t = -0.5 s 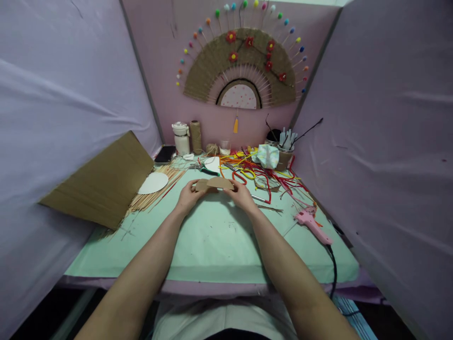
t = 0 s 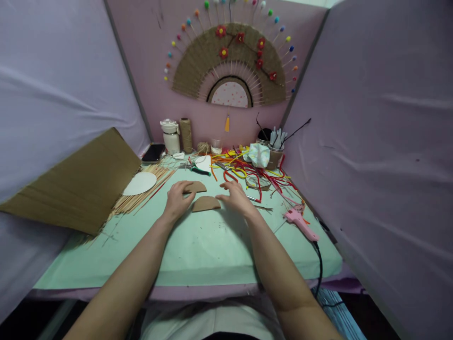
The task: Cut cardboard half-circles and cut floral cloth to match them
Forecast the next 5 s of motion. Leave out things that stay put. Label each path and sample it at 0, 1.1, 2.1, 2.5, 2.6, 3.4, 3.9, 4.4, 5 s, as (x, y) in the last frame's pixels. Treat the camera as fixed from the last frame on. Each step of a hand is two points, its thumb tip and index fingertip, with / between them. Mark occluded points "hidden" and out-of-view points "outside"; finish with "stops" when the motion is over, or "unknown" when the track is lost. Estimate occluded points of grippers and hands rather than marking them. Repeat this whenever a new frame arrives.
clear plastic protractor: (258, 182) (253, 168) (197, 190) (206, 195) (206, 197) (205, 200) stops
red and silver pen: (246, 198) (246, 198) (240, 197) (225, 187) (228, 190) (222, 200) stops
left hand: (194, 191)/(194, 183) (208, 205)/(210, 194) (201, 188)/(201, 186) (203, 196)/(203, 194) (202, 198)/(203, 196) (201, 205)/(202, 202) (201, 211)/(206, 203) stops
right hand: (219, 196)/(221, 187) (258, 165)/(253, 165) (249, 193)/(245, 186) (227, 197)/(227, 185) (223, 201)/(228, 189) (218, 209)/(219, 203) stops

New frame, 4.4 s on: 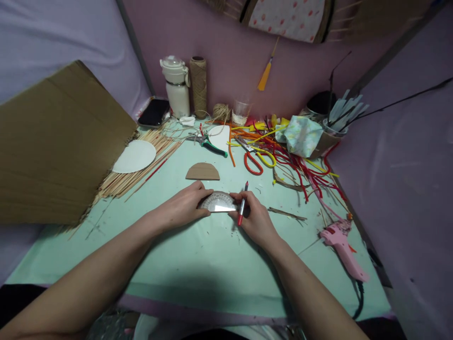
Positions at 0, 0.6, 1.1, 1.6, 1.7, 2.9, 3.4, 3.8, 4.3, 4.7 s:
red and silver pen: (243, 203) (244, 206) (244, 207) (244, 209) (243, 209) (243, 209) (242, 210) (242, 210) (259, 210) (255, 211)
right hand: (233, 211)/(235, 200) (232, 212)/(235, 201) (232, 213)/(236, 202) (231, 213)/(236, 204) (231, 213)/(236, 204) (231, 211)/(235, 204) (230, 212)/(235, 205) (231, 211)/(235, 205) (244, 206)/(249, 202) (244, 212)/(246, 207)

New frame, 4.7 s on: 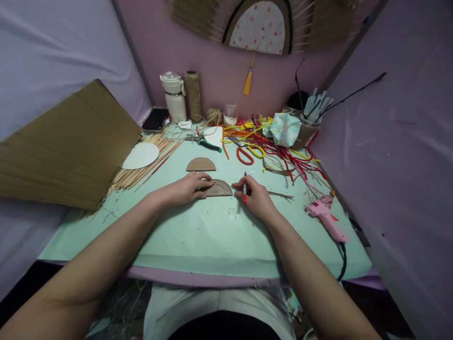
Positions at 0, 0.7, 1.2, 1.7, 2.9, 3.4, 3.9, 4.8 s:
red and silver pen: (245, 187) (242, 190) (233, 191) stops
right hand: (237, 193)/(239, 188) (235, 193)/(237, 189) (228, 195)/(224, 189) (228, 195)/(222, 189) (224, 196)/(220, 190) (224, 196)/(222, 191) stops

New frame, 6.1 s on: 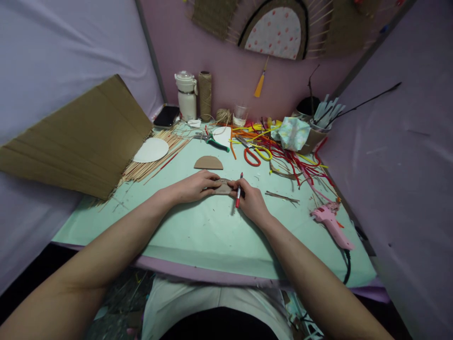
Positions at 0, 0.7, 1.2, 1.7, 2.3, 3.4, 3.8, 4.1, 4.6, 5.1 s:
red and silver pen: (239, 191) (239, 190) (240, 188) (241, 187) (240, 188) (241, 186) (272, 181) (263, 184) (235, 198) (235, 199)
left hand: (216, 191)/(223, 190) (216, 190)/(224, 189) (216, 190)/(223, 188) (216, 191)/(223, 189) (218, 191)/(222, 190) (217, 190)/(222, 188) (219, 190)/(223, 188) (219, 190)/(223, 189) (219, 191)/(222, 190) (209, 179)/(220, 178)
right hand: (232, 192)/(232, 189) (233, 192)/(233, 189) (233, 192)/(233, 187) (232, 192)/(234, 187) (233, 192)/(235, 187) (243, 193)/(236, 186) (259, 174)/(264, 175) (252, 180)/(256, 181) (235, 199)/(227, 198) (234, 199)/(226, 196)

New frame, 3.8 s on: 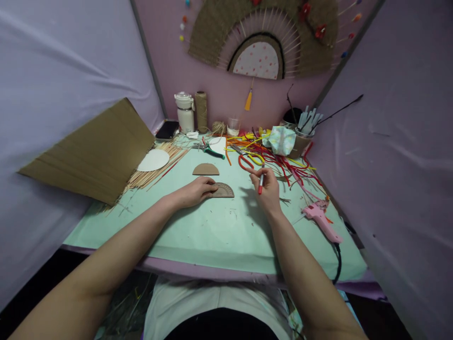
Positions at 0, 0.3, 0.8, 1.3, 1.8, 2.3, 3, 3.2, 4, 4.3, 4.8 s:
red and silver pen: (261, 181) (254, 184) (230, 199) (231, 200) (231, 199) (241, 198) (232, 204) (232, 204) (233, 203) (232, 203) (238, 202)
left hand: (216, 193)/(220, 191) (216, 193)/(220, 192) (215, 194)/(219, 193) (206, 183)/(216, 183) (213, 193)/(223, 193) stops
right hand: (250, 176)/(255, 177) (244, 181)/(248, 182) (231, 200)/(224, 200) (229, 201)/(222, 199) (228, 198)/(225, 198) (228, 194)/(227, 199) (223, 200)/(225, 204) (222, 200)/(225, 204) (223, 200)/(225, 205) (223, 199)/(225, 204) (226, 197)/(226, 200)

